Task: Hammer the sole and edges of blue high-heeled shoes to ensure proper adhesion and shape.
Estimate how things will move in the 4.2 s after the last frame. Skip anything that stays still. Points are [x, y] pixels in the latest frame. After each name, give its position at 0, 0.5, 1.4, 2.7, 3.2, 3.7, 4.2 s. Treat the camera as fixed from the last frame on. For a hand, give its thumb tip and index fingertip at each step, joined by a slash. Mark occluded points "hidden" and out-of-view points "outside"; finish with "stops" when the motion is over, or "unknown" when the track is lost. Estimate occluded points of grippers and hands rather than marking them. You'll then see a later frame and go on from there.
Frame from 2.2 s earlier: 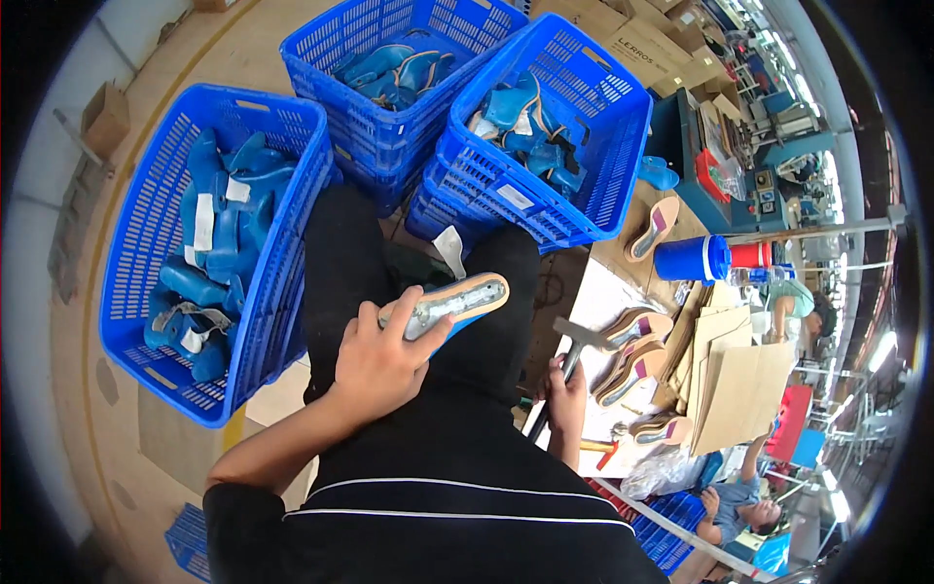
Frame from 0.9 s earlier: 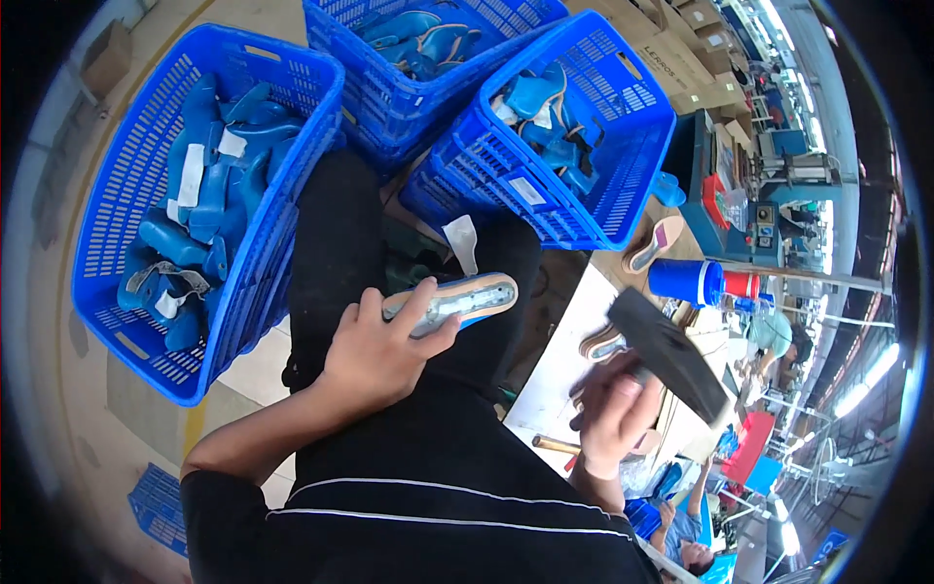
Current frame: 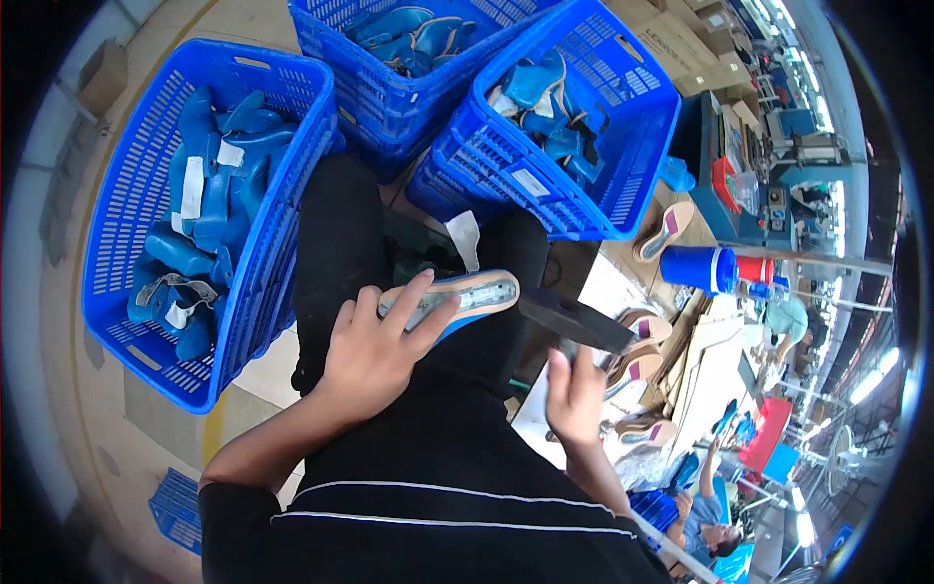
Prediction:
black-headed hammer: [572, 333] [534, 347] [563, 374] stops
blue shoe last with attached insole: [451, 299] [442, 281] [434, 266] [445, 221] [428, 104] [390, 9] [390, 9]
left hand: [413, 339]/[452, 299] [391, 280]/[411, 233] [368, 254]/[387, 190] [407, 152]/[406, 158] [292, 179]/[261, 159] [288, 180]/[282, 175] [222, 149]/[184, 150]
right hand: [553, 355]/[559, 344] [522, 368]/[534, 357] [562, 373]/[578, 372] [481, 326]/[470, 227] [440, 96]/[426, 110] [419, 162]/[413, 155] [481, 267]/[470, 291]

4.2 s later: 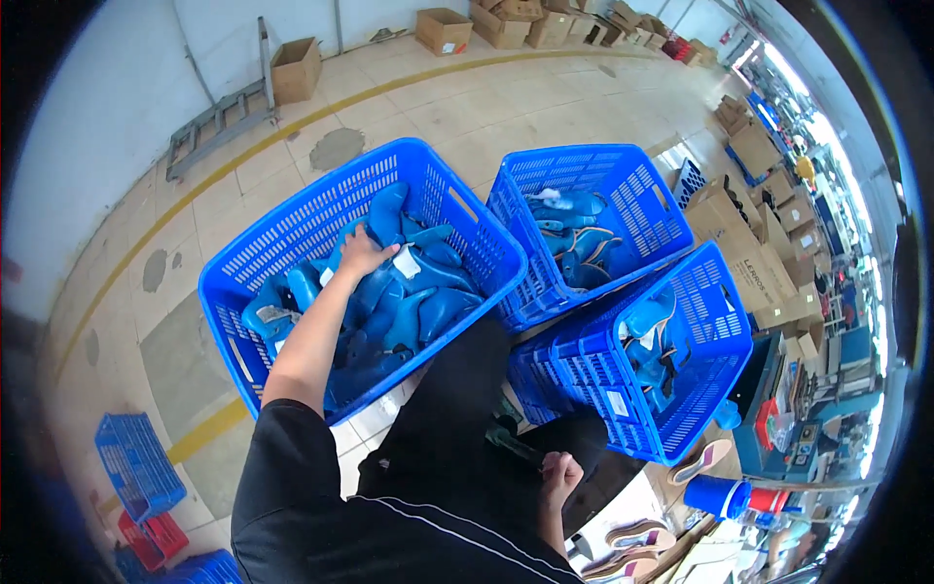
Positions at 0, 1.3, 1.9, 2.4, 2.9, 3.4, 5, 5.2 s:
blue shoe last: [358, 251] [506, 307] [606, 425] [572, 438] [496, 436] [506, 431] [508, 427] [515, 432]
tan insole with purple patch: [621, 567] [621, 567] [621, 567] [621, 567] [621, 567] [621, 567] outside [623, 569]
left hand: [393, 250]/[358, 224] [491, 348]/[486, 326] [592, 452]/[583, 427] [582, 481]/[603, 439] [493, 466]/[504, 428] [447, 367]/[509, 361] [416, 376]/[467, 363] [445, 373]/[493, 363]
right hand: [561, 456]/[540, 469] [576, 436]/[572, 403] [591, 463]/[580, 427] [592, 481]/[631, 442] [542, 480]/[559, 456] [627, 535]/[636, 537] outside [602, 580]/[615, 576]

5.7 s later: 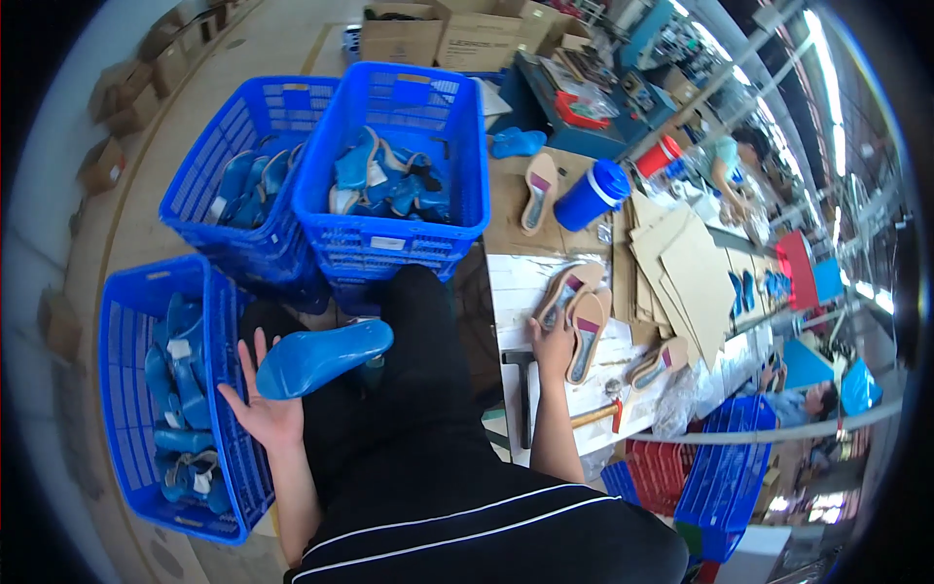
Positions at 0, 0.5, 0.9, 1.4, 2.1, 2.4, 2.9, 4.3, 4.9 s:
blue shoe last: [321, 359] [323, 355] [316, 358] [313, 348] [339, 365] [338, 365] [333, 365] [344, 374] [345, 374]
tan-edged insole: [568, 293] [571, 293] [570, 296] [396, 287] [315, 347] [313, 347] [320, 346] [330, 351] [332, 351]
left hand: [220, 384]/[244, 339] [221, 366]/[256, 321] [224, 362]/[266, 326] [231, 333]/[284, 322] [294, 368]/[283, 331] [294, 372]/[283, 334] [299, 391]/[285, 327] [307, 416]/[319, 372] [308, 417]/[318, 373]
right hand: [538, 323]/[561, 308] [548, 314]/[571, 302] [566, 302]/[579, 294] [485, 286]/[462, 293] [395, 362]/[395, 321] [385, 359]/[383, 318] [380, 360]/[377, 316] [397, 335]/[383, 328] [398, 331]/[381, 317]

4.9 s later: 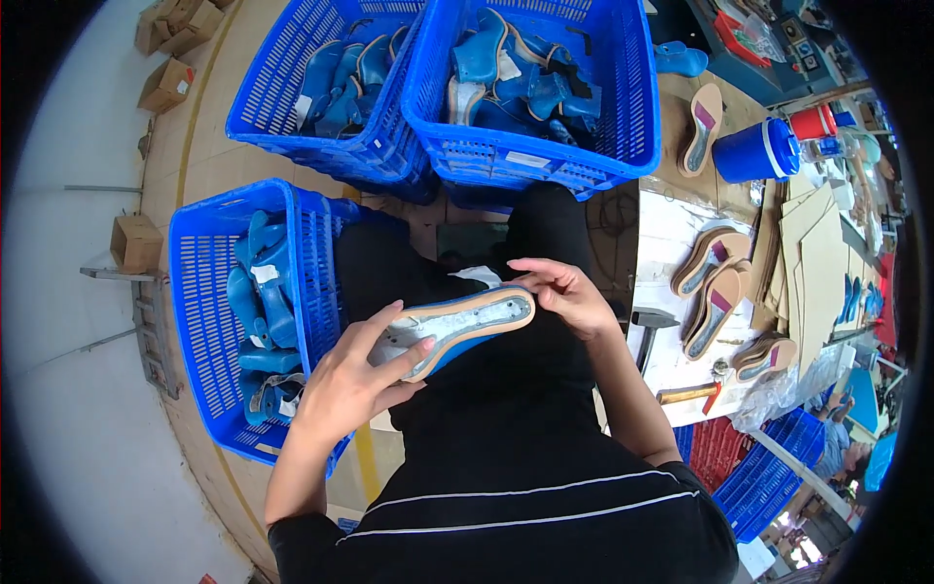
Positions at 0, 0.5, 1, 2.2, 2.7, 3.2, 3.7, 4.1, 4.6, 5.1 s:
black-headed hammer: [649, 334] [649, 334] [649, 334] [649, 334] [649, 334] [649, 334] [649, 334] [650, 334] [642, 336] [565, 319]
left hand: [415, 390]/[433, 350] [406, 389]/[433, 350] [406, 389]/[438, 348] [437, 393]/[439, 353] [445, 370]/[444, 352] [440, 369]/[464, 347] [435, 367]/[464, 344] [430, 363]/[462, 343] [438, 358]/[464, 342] [439, 357]/[464, 342]
right hand: [534, 294]/[512, 265] [538, 304]/[512, 260] [493, 345]/[477, 293] [495, 341]/[473, 295] [558, 270]/[508, 256] [545, 288]/[510, 252] [611, 279]/[588, 260] [637, 347]/[656, 348] [637, 340]/[636, 345] [568, 355]/[581, 354]

